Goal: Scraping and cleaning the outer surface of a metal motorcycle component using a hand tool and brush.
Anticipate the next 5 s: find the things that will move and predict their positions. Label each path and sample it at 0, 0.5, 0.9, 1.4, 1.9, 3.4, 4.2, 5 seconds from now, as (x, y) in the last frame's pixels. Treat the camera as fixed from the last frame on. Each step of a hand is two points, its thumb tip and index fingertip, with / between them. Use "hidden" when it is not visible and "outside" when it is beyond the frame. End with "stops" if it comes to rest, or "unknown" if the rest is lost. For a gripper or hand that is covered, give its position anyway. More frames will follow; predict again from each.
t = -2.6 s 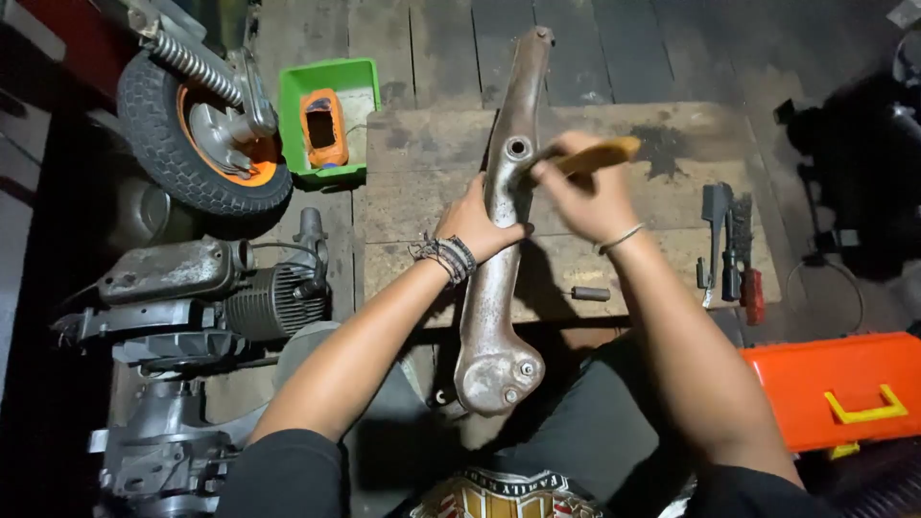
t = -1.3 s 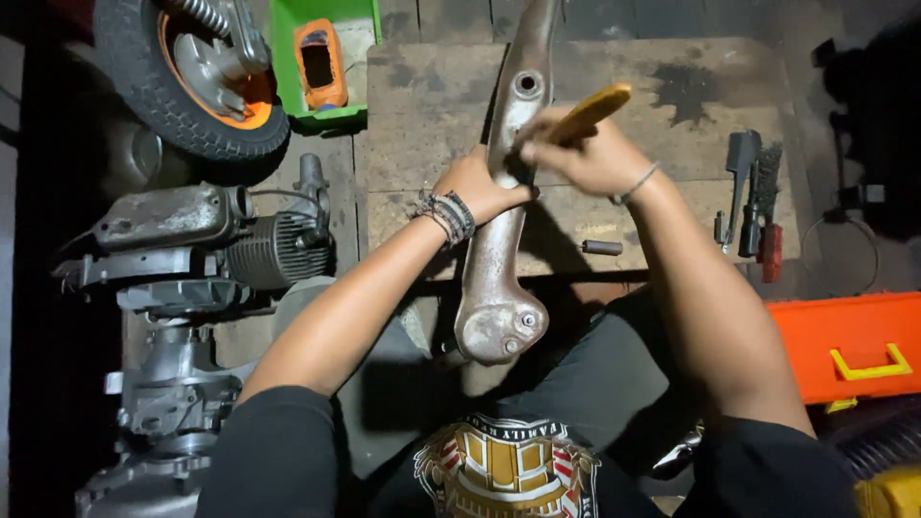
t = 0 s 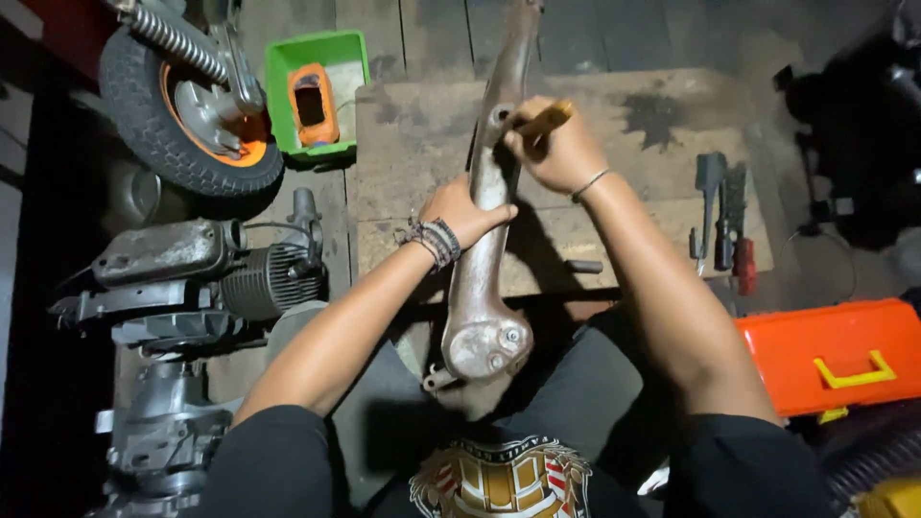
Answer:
yellow-handled paintbrush: (537, 125) (553, 121) (552, 142) (541, 108) (495, 132) (534, 108) (522, 101) (604, 64)
right hand: (511, 138)/(515, 134) (511, 150)/(510, 142) (510, 150)/(516, 152) (501, 139)/(506, 144) (475, 180)/(476, 172) (524, 106)/(527, 103) (504, 106)/(507, 116) (569, 68)/(578, 69)

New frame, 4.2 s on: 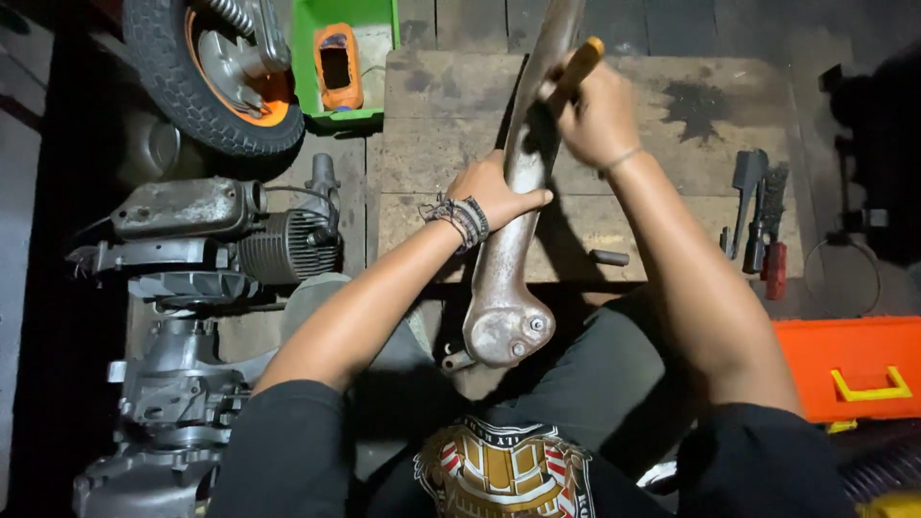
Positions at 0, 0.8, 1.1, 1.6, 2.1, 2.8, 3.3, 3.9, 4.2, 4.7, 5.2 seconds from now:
long metal motorcycle swingarm: (522, 176) (521, 172) (527, 175) (528, 176) (529, 174) (528, 173) (530, 176) (506, 168) (499, 166) (489, 164) (487, 169)
yellow-handled paintbrush: (568, 79) (662, 45) (631, 33) (544, 34) (518, 57) (541, 31) (527, 50) (665, 60) (639, 74) (590, 137) (557, 165)
left hand: (551, 195)/(518, 162) (542, 192)/(512, 174) (550, 196)/(511, 173) (554, 199)/(512, 179) (553, 199)/(511, 177) (552, 198)/(512, 178) (553, 200)/(509, 183) (525, 188)/(502, 165) (516, 186)/(498, 165) (509, 189)/(492, 163) (523, 207)/(491, 167)
right hand: (548, 83)/(550, 94) (622, 47)/(631, 48) (602, 29)/(608, 28) (535, 54)/(544, 49) (491, 90)/(519, 89) (530, 61)/(536, 54) (495, 67)/(506, 75) (620, 57)/(624, 61) (613, 70)/(611, 72) (554, 128)/(557, 123) (514, 175)/(512, 167)

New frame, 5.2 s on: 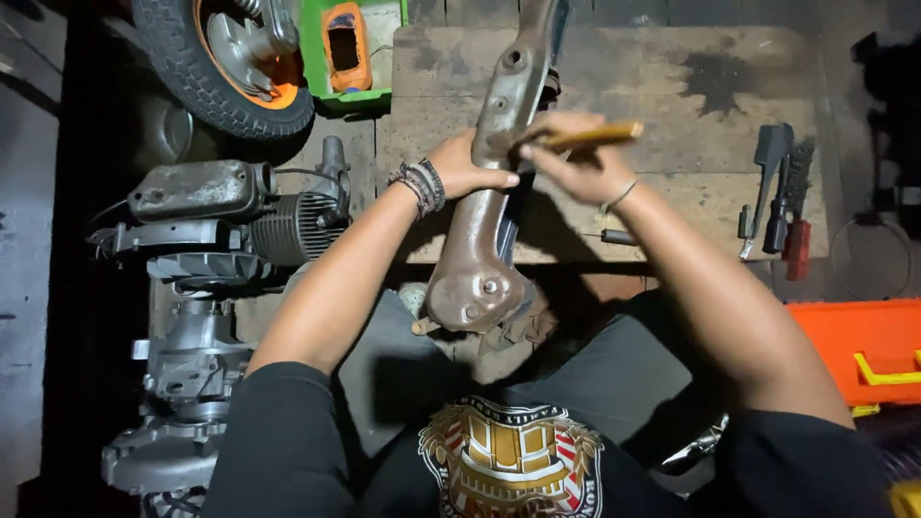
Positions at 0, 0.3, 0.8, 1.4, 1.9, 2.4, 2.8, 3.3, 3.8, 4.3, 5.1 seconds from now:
long metal motorcycle swingarm: (495, 145) (493, 142) (496, 154) (487, 147) (485, 145) (508, 147) (519, 150) (528, 153) stops
yellow-handled paintbrush: (567, 140) (573, 130) (554, 157) (591, 137) (570, 142) (580, 131) (549, 136) (578, 64) (684, 31) (603, 40) (603, 43)
left hand: (531, 184)/(500, 145) (526, 183)/(497, 145) (525, 187)/(498, 147) (519, 182)/(493, 146) (522, 182)/(490, 142) (527, 187)/(521, 158) (547, 189)/(507, 150) (558, 190)/(512, 140) (561, 191)/(510, 143) (559, 190)/(509, 140) (554, 189)/(506, 133)
right hand: (523, 151)/(520, 143) (532, 136)/(526, 125) (532, 161)/(535, 141) (552, 144)/(556, 134) (520, 143)/(517, 138) (526, 147)/(523, 147) (553, 121)/(530, 106) (534, 93)/(534, 103) (643, 19)/(639, 20) (568, 46)/(567, 54) (553, 59)/(556, 60)

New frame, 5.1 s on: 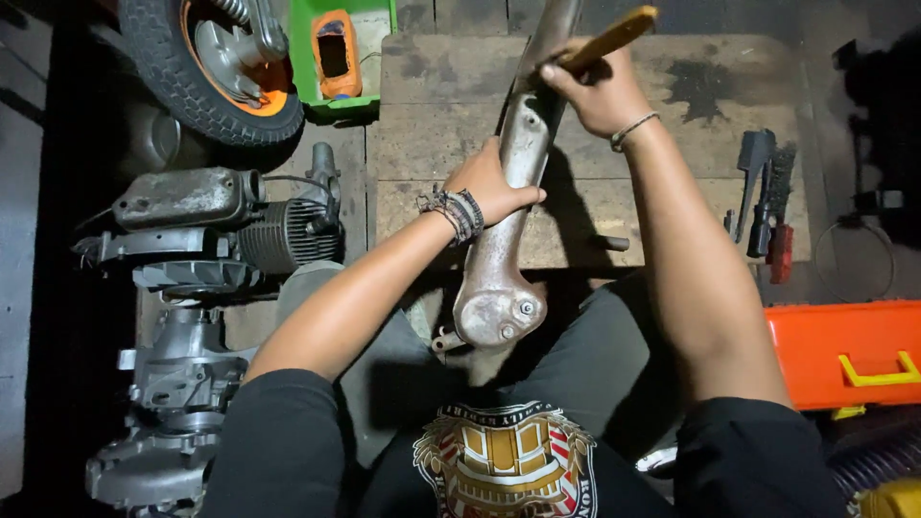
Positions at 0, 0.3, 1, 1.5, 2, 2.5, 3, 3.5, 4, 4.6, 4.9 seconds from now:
yellow-handled paintbrush: (590, 52) (627, 48) (630, 28) (604, 31) (646, 26) (638, 29) (641, 22) (574, 41) (600, 19) (604, 27) (622, 32)
left hand: (544, 194)/(496, 140) (540, 196)/(502, 155) (533, 191)/(499, 156) (534, 190)/(500, 154) (532, 194)/(502, 162) (531, 195)/(506, 146) (534, 194)/(504, 153) (530, 191)/(500, 149) (533, 193)/(501, 153) (531, 192)/(501, 154) (531, 192)/(504, 144)
right hand: (541, 67)/(544, 68) (575, 55)/(577, 48) (579, 27)/(582, 31) (568, 30)/(569, 30) (619, 11)/(626, 14) (603, 19)/(606, 22) (595, 12)/(597, 20) (560, 33)/(560, 38) (573, 37)/(577, 55) (557, 42)/(559, 44) (578, 37)/(583, 40)

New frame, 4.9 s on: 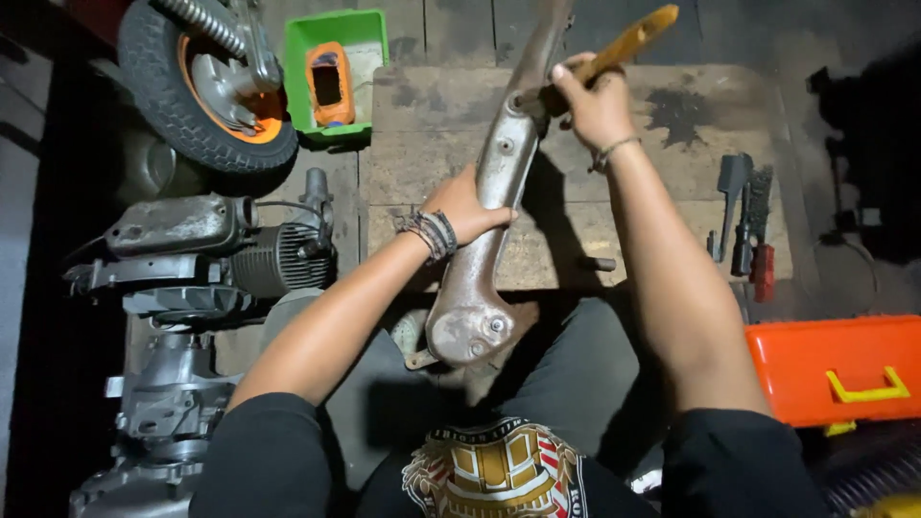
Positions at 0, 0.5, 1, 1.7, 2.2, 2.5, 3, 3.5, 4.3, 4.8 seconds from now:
yellow-handled paintbrush: (599, 63) (591, 55) (574, 82) (592, 76) (566, 81) (614, 64) (596, 51) (511, 56) (573, 88) (541, 96)
right hand: (557, 68)/(563, 71) (544, 69)/(549, 73) (560, 73)/(560, 69) (554, 61)/(556, 58) (535, 76)/(542, 76) (575, 49)/(574, 51) (561, 38)/(561, 43) (495, 64)/(491, 63) (520, 105)/(523, 109) (500, 106)/(501, 105)

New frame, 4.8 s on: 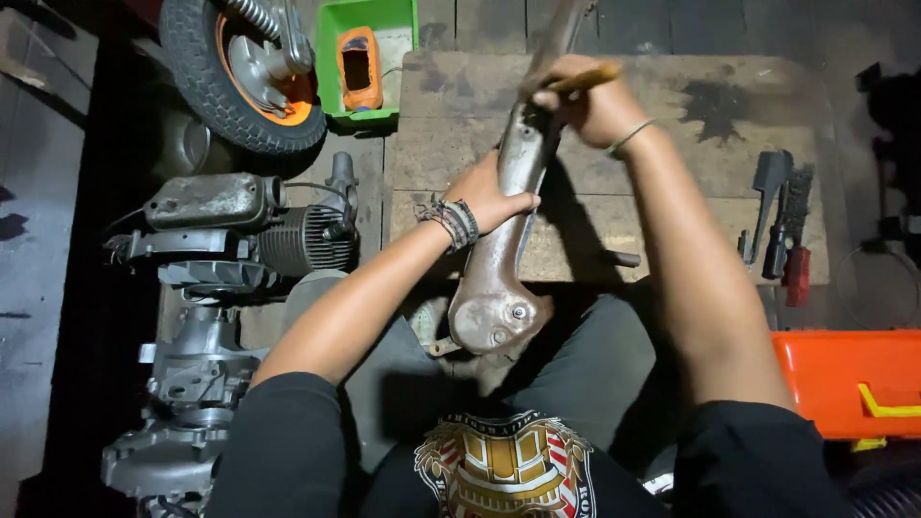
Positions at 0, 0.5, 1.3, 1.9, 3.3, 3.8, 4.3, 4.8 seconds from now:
long metal motorcycle swingarm: (518, 167) (524, 163) (525, 167) (552, 176) (551, 180) (530, 169) (517, 164) (496, 162)
yellow-handled paintbrush: (573, 83) (625, 56) (651, 51) (530, 66) (564, 62) (622, 74) (629, 76) (591, 116)
left hand: (539, 201)/(511, 163) (541, 201)/(512, 165) (540, 201)/(513, 160) (572, 213)/(533, 173) (567, 218)/(527, 190) (545, 204)/(518, 180) (527, 193)/(507, 162) (501, 186)/(493, 172)
right hand: (530, 93)/(530, 92) (573, 65)/(575, 65) (621, 36)/(618, 41) (529, 88)/(522, 82) (556, 87)/(559, 78) (608, 109)/(625, 128) (589, 93)/(605, 117) (552, 119)/(560, 116)

